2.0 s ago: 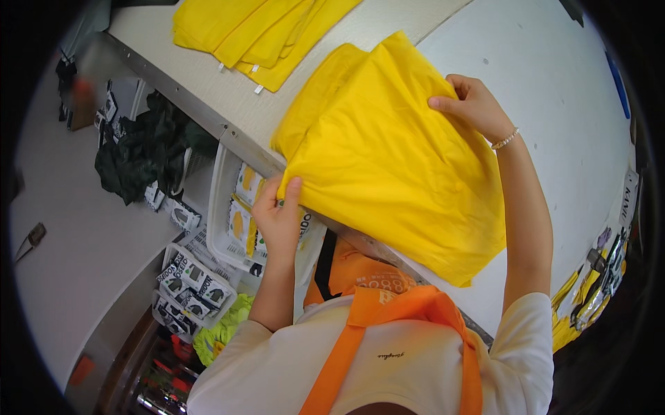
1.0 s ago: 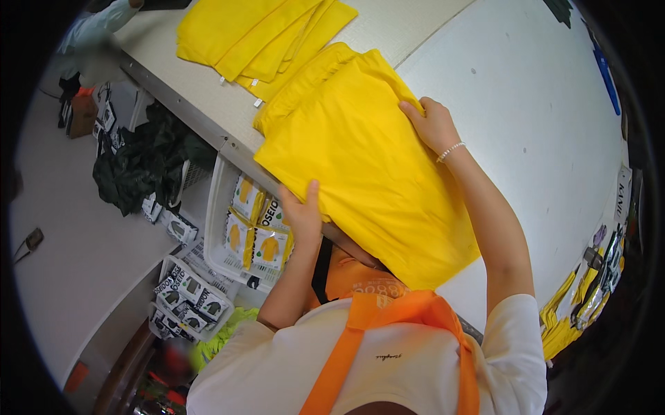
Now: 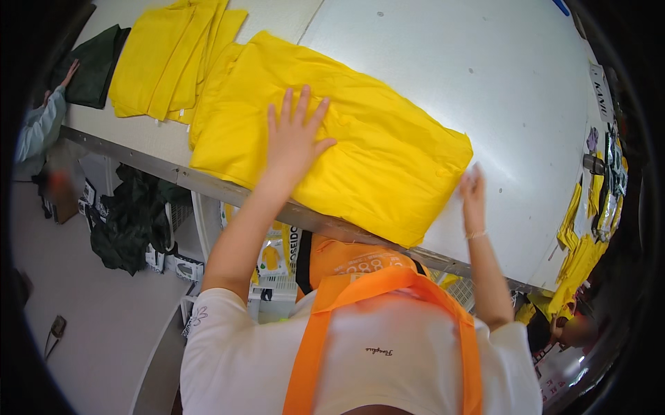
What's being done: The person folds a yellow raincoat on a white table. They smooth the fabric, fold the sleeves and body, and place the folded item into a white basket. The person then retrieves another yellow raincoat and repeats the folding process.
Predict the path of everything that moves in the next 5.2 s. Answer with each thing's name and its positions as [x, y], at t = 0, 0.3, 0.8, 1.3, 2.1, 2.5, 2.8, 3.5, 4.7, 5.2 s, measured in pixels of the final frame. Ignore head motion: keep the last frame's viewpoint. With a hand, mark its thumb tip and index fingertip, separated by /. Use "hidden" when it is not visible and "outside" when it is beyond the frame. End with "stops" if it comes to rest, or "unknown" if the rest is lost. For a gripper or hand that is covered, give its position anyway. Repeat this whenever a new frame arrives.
yellow raincoat: [332, 140] [335, 144] [375, 160] [384, 148] [377, 155] [387, 150] [444, 165] [415, 174] [404, 198] [373, 110]
left hand: [332, 138]/[326, 99] [368, 165]/[362, 124] [384, 166]/[388, 143] [363, 149]/[372, 140] [346, 136]/[329, 104] [328, 96]/[327, 90] [362, 216]/[371, 205] [387, 128]/[376, 129] [380, 237]/[355, 208] [388, 176]/[379, 155]
right hand: [461, 176]/[472, 166] [439, 194]/[457, 176] [371, 97]/[390, 83] [424, 155]/[455, 128] [392, 109]/[401, 79] [438, 89]/[427, 93] [505, 205]/[518, 196] [422, 185]/[456, 159] [418, 216]/[464, 190] [361, 154]/[373, 111]

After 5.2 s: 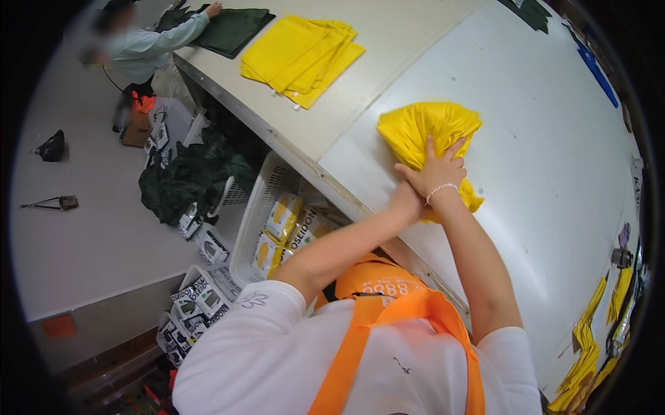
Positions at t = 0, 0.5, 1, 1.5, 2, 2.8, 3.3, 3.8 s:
yellow raincoat: [431, 140] [411, 144] [503, 218] [475, 235] [475, 218] [473, 243] [438, 218] [463, 205]
yellow fabric pouch: [283, 52] [285, 52] [405, 140] [415, 156] [410, 152] [414, 153] [440, 148] [474, 140]
left hand: [431, 199]/[428, 181] [306, 74]/[298, 65] [427, 189]/[428, 171] [425, 200]/[426, 194] [447, 218]/[453, 225] [424, 179]/[424, 170] [404, 167]/[408, 161] [436, 204]/[425, 207]
right hand: [414, 167]/[431, 140] [414, 176]/[411, 147] [505, 229]/[506, 223] [471, 263]/[488, 233] [448, 247]/[478, 219] [465, 269]/[477, 238] [446, 238]/[448, 204] [457, 222]/[474, 196]

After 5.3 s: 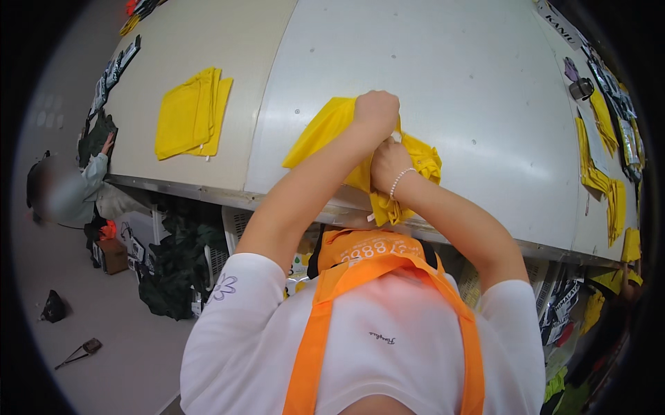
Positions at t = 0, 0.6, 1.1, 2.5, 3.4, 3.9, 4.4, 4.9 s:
yellow raincoat: [410, 171] [398, 155] [388, 143] [384, 158] [415, 105] [428, 122] [455, 119] [450, 160]
yellow fabric pouch: [330, 130] [408, 93] [385, 95] [392, 108] [400, 74] [407, 92] [413, 90] [418, 120]
left hand: [396, 124]/[386, 117] [371, 165]/[363, 131] [381, 168]/[377, 153] [386, 163]/[389, 158] [412, 135]/[411, 88] [423, 145]/[449, 127] [431, 134]/[451, 121] [436, 176]/[433, 174]
right hand: [374, 167]/[373, 153] [408, 112]/[412, 103] [397, 113]/[402, 107] [365, 124]/[370, 109] [407, 142]/[399, 141] [425, 158]/[420, 157] [432, 153]/[438, 150] [461, 183]/[472, 178]

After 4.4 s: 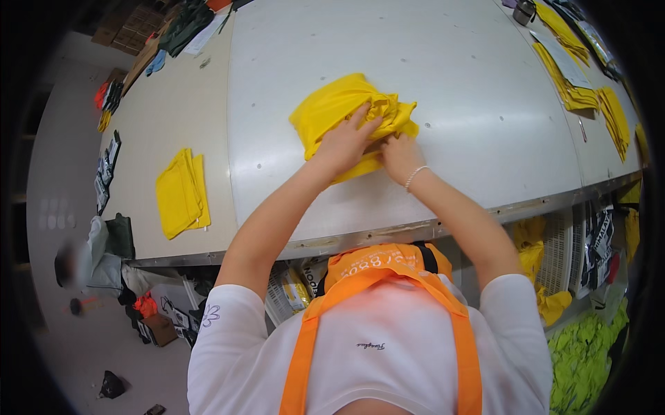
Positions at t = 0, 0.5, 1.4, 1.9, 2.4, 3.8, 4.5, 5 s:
yellow raincoat: [382, 116] [404, 154] [405, 132] [424, 139] [407, 149] [398, 124] hidden hidden
yellow fabric pouch: [335, 109] [355, 132] [363, 133] [382, 133] [366, 168] [373, 177] [368, 171] [376, 177]
left hand: [366, 143]/[380, 120] [396, 176]/[393, 175] [401, 155]/[405, 145] [405, 184]/[421, 165] [409, 210]/[416, 173] [402, 144]/[397, 121] [424, 178]/[413, 151] [391, 147]/[387, 122]
right hand: [382, 157]/[388, 151] [422, 173]/[432, 163] [386, 198]/[386, 195] [416, 190]/[417, 187] [418, 207]/[423, 205] [418, 139]/[418, 135] [431, 175]/[431, 162] [411, 132]/[408, 123]

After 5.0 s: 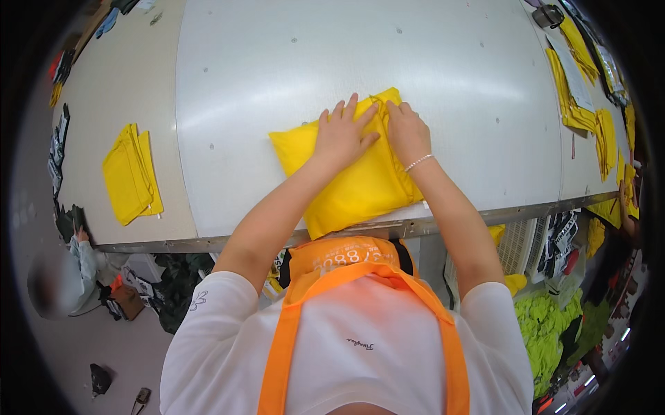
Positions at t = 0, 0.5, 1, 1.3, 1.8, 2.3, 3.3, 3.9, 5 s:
yellow fabric pouch: [348, 171] [351, 172] [358, 170] [356, 169] [354, 166] [361, 157] hidden hidden hidden
yellow hooded raincoat: [504, 259] [504, 259] [504, 259] [504, 259] [504, 259] [504, 259] [504, 259] [504, 259] [534, 261]
left hand: [369, 138]/[368, 108] [369, 119]/[359, 98] [361, 96]/[361, 101] [363, 96]/[358, 100] [367, 98]/[361, 105] [383, 93]/[375, 96] [292, 340]/[280, 346] [405, 266]/[403, 251] [524, 188]/[539, 178]
right hand: [395, 124]/[394, 113] [379, 124]/[379, 111] [371, 99]/[372, 98] [379, 116]/[382, 115] [380, 112]/[381, 113] [416, 207]/[415, 201] [321, 308]/[311, 286] [441, 267]/[439, 265] [495, 295]/[496, 294]

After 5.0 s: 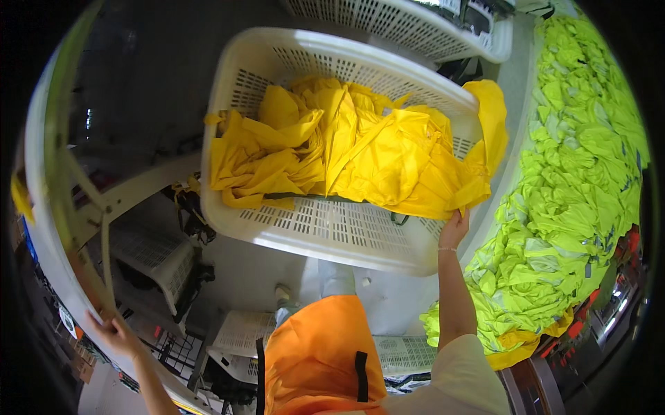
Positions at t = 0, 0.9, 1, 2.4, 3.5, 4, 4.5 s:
yellow hooded raincoat: [364, 150] outside outside outside [118, 345] [95, 377] [113, 386]

